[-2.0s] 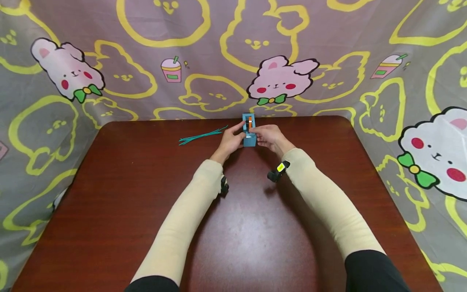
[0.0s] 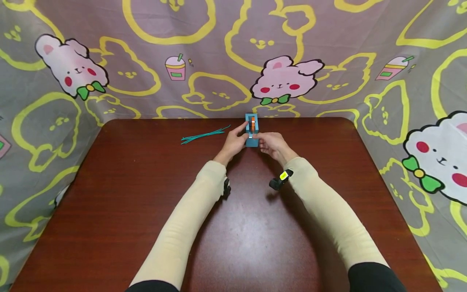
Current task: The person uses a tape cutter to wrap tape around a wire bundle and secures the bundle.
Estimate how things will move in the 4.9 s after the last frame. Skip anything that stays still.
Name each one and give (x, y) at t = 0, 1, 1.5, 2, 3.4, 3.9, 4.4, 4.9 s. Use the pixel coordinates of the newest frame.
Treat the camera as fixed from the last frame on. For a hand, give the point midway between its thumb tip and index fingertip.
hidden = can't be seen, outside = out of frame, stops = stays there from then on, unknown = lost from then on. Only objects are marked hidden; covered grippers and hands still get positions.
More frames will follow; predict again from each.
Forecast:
strip of clear tape: (253, 132) (254, 135) (254, 136) (254, 137) (253, 140) (253, 142) stops
right hand: (255, 137) (255, 141) (255, 143) (254, 144) (253, 149) (253, 151) (253, 153) (253, 156)

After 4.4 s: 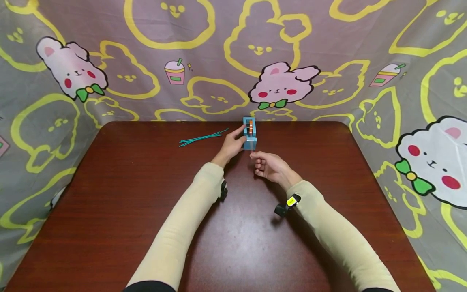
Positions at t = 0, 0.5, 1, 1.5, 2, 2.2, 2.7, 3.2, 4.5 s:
strip of clear tape: (251, 146) (251, 147) (252, 148) (253, 149) (253, 150) (253, 150) (253, 152) (253, 153) (252, 156)
right hand: (251, 156) (250, 158) (252, 159) (253, 160) (253, 162) (253, 162) (253, 164) (252, 167) (252, 174)

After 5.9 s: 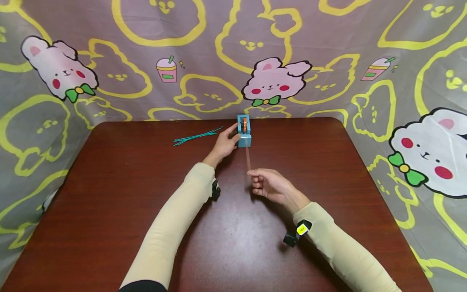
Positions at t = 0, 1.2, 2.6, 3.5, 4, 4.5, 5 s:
left hand: (238, 127) (192, 134) (193, 143) (191, 142) (189, 142) stops

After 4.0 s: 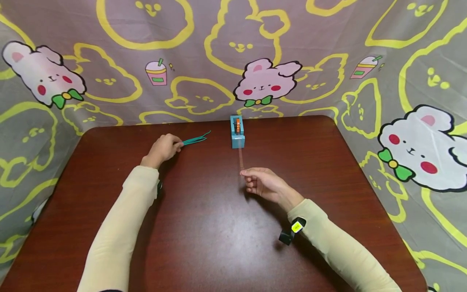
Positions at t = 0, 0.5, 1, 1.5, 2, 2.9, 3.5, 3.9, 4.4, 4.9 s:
teal wire bundle: (186, 143) (186, 144) (186, 145) (196, 151) (213, 160) (244, 165) (250, 169) stops
left hand: (182, 145) (182, 147) (181, 148) (190, 154) (207, 163) (234, 170) (241, 173) stops

